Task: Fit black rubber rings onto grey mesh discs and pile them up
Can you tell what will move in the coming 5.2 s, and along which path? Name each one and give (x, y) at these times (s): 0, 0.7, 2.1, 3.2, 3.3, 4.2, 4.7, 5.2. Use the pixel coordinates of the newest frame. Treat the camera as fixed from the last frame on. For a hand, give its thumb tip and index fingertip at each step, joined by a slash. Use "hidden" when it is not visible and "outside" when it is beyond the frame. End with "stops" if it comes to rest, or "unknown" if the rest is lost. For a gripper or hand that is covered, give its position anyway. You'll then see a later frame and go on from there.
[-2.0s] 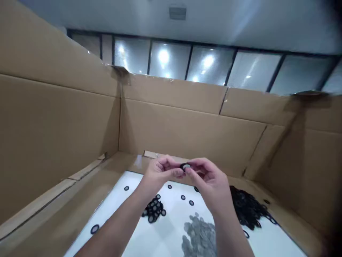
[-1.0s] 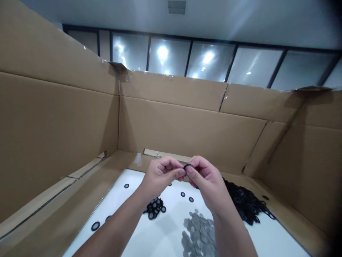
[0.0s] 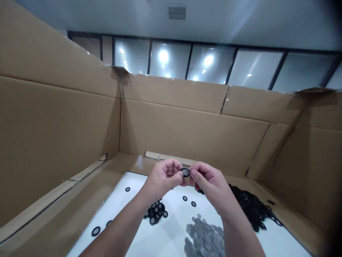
left hand: (187, 172)/(183, 173) (186, 169)/(182, 171) (186, 173)/(182, 175) (187, 171)/(184, 175) (188, 171)/(186, 173) (189, 173)/(188, 173) (186, 168)/(188, 167) (187, 171)/(187, 170)
right hand: (190, 169)/(189, 177) (188, 166)/(188, 175) (187, 171)/(188, 186) (192, 168)/(190, 181) (192, 168)/(190, 181) (191, 166)/(193, 182) (190, 164)/(188, 170) (187, 166)/(187, 170)

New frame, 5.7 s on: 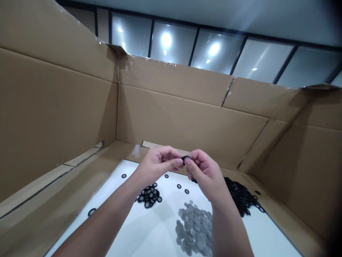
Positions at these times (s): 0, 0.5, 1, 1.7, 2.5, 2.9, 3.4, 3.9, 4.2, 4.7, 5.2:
black rubber ring: (186, 160) (184, 155) (185, 158) (180, 161) (177, 163) (169, 152) (180, 155) (183, 157) (175, 156) (181, 157) (184, 159)
grey mesh disc: (186, 160) (184, 155) (185, 158) (180, 161) (177, 163) (179, 156) (180, 155) (183, 157) (175, 157) (181, 158) (184, 160)
left hand: (184, 161)/(184, 160) (183, 155)/(182, 154) (181, 156)/(180, 158) (180, 162)/(176, 163) (181, 164)/(178, 166) (174, 154)/(172, 155) (184, 155)/(182, 158) (185, 158)/(182, 160) (178, 158)/(176, 160) (185, 156)/(183, 161) (187, 160)/(184, 163)
right hand: (186, 159)/(188, 164) (184, 153)/(184, 157) (185, 156)/(189, 165) (186, 158)/(184, 167) (182, 159)/(180, 167) (183, 156)/(179, 162) (188, 153)/(186, 161) (191, 154)/(187, 161) (183, 153)/(181, 161) (188, 156)/(185, 164) (192, 157)/(187, 164)

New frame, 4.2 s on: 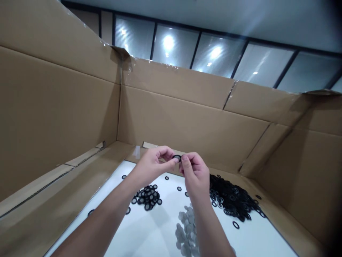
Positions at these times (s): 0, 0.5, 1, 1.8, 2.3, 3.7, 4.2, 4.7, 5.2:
black rubber ring: (177, 158) (184, 160) (186, 162) (182, 163) (187, 168) (183, 170) (182, 166) (184, 165) (187, 165)
grey mesh disc: (177, 159) (184, 161) (186, 163) (182, 163) (187, 169) (183, 170) (182, 167) (184, 166) (187, 165)
left hand: (180, 160)/(178, 163) (187, 159)/(185, 164) (190, 163)/(186, 166) (188, 163)/(184, 168) (193, 167)/(184, 172) (188, 170)/(180, 174) (186, 166)/(180, 170) (187, 165)/(185, 167) (188, 167)/(187, 169)
right hand: (185, 156)/(182, 163) (190, 158)/(186, 167) (194, 160)/(189, 167) (188, 161)/(186, 177) (194, 165)/(188, 177) (189, 164)/(186, 179) (188, 164)/(184, 177) (189, 165)/(187, 179) (193, 162)/(190, 176)

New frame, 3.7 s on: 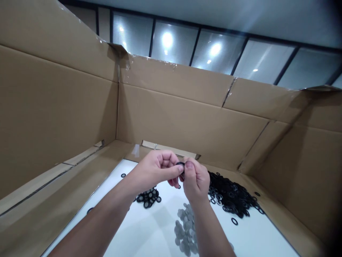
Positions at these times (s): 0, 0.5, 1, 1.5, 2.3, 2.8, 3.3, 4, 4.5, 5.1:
black rubber ring: (181, 167) (180, 164) (182, 163) (185, 162) (183, 160) (178, 157) (177, 158) (180, 159) (181, 161) (181, 161)
grey mesh disc: (181, 168) (180, 164) (182, 163) (185, 162) (183, 160) (178, 157) (176, 159) (179, 159) (181, 161) (181, 162)
left hand: (186, 167)/(178, 172) (184, 163)/(178, 168) (185, 162)/(182, 164) (185, 164)/(184, 167) (181, 158)/(179, 163) (178, 150)/(172, 164) (177, 151)/(170, 164) (178, 153)/(170, 167) stops
right hand: (187, 161)/(184, 177) (186, 161)/(182, 174) (187, 162)/(185, 176) (191, 159)/(188, 174) (190, 155)/(186, 170) (182, 157)/(178, 171) (182, 157)/(178, 171) (185, 157)/(182, 172) stops

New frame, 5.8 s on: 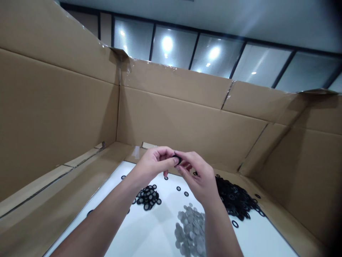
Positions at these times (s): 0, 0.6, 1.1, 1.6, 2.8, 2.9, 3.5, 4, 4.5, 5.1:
black rubber ring: (177, 159) (178, 159) (159, 178) hidden hidden hidden hidden hidden hidden hidden
grey mesh disc: (177, 160) (178, 159) (159, 178) hidden hidden hidden hidden hidden hidden hidden
black rubber ring: hidden hidden hidden (216, 202) (184, 183) (183, 183) (185, 177) (181, 158) (181, 161) (185, 161)
grey mesh disc: hidden hidden hidden hidden hidden hidden (202, 198) (186, 161) stops
left hand: (181, 159)/(178, 162) (181, 159)/(176, 165) (160, 181)/(159, 180) (155, 182)/(154, 181) (184, 184)/(175, 189) (183, 184)/(174, 188) (187, 179)/(179, 186) (182, 159)/(182, 168) (182, 161)/(181, 171) (183, 162)/(186, 172)
right hand: (180, 165)/(176, 153) (175, 163)/(180, 156) (210, 161)/(210, 157) (216, 206)/(214, 204) (180, 231)/(177, 233) (182, 233)/(178, 231) (201, 201)/(201, 194) (185, 163)/(186, 158) (187, 166)/(185, 158) (187, 162)/(188, 165)

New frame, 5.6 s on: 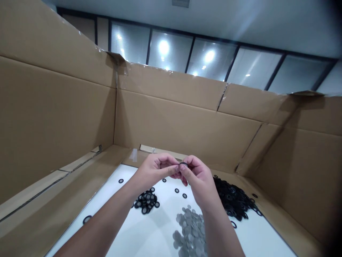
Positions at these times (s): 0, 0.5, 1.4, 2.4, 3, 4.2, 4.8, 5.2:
left hand: (182, 167)/(180, 169) (183, 167)/(180, 173) (183, 164)/(179, 167) (181, 164)/(179, 164) (181, 162)/(180, 162) (181, 162)/(181, 162) (181, 167)/(181, 166) (179, 160)/(178, 160)
right hand: (181, 164)/(183, 168) (184, 162)/(188, 169) (183, 161)/(185, 169) (182, 159)/(184, 168) (184, 161)/(186, 168) (184, 159)/(185, 165) (182, 165)/(186, 172) (182, 158)/(182, 162)

